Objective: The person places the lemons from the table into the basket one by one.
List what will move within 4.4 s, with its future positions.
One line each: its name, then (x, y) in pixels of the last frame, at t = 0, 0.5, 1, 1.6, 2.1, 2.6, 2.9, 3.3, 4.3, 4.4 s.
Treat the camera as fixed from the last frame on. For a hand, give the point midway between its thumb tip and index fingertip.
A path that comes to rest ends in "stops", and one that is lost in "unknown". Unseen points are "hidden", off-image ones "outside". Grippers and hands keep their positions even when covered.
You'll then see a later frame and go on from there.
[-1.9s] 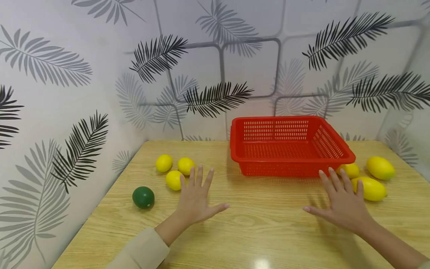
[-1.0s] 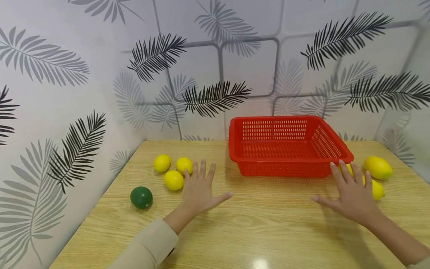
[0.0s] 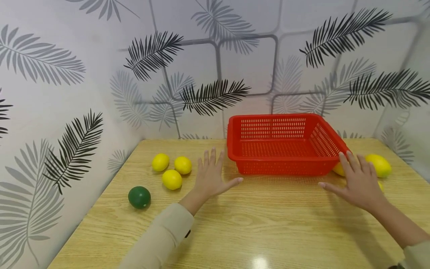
right hand: (322, 166) (323, 159) (322, 153) (319, 149) (316, 146) (315, 147) stops

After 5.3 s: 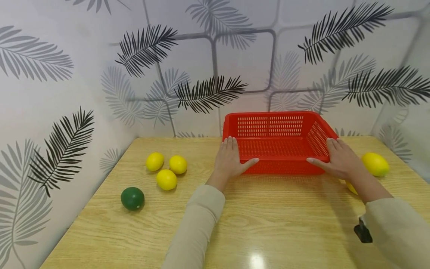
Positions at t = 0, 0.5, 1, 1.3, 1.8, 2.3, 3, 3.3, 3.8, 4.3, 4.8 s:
red plastic basket: (281, 143) (281, 143) (279, 143) (277, 144) (275, 143) (272, 143) (267, 143) (264, 144) hidden hidden hidden
right hand: (311, 148) (311, 149) (310, 149) (308, 149) (305, 150) (301, 150) (296, 150) (295, 149) unknown

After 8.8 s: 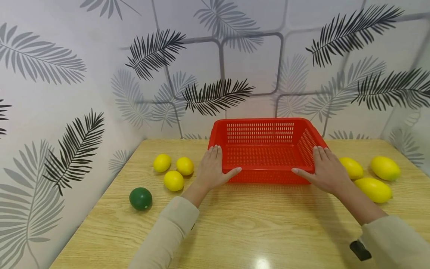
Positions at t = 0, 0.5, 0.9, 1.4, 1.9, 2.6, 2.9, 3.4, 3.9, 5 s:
red plastic basket: (267, 151) (267, 152) (267, 153) (266, 154) (266, 155) (266, 157) (265, 158) (266, 160) (265, 162) (265, 165)

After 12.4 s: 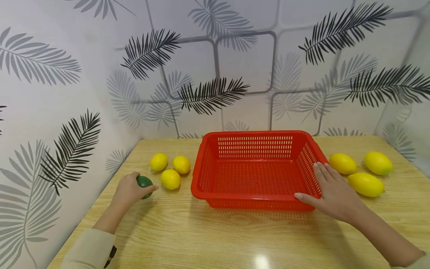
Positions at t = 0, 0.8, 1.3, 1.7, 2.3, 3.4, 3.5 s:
dark green lemon: (142, 187) (151, 174) (158, 166) (165, 162) (171, 157) (194, 152) (196, 153)
left hand: (155, 177) (164, 166) (168, 158) (175, 154) (181, 150) (202, 147) (205, 148)

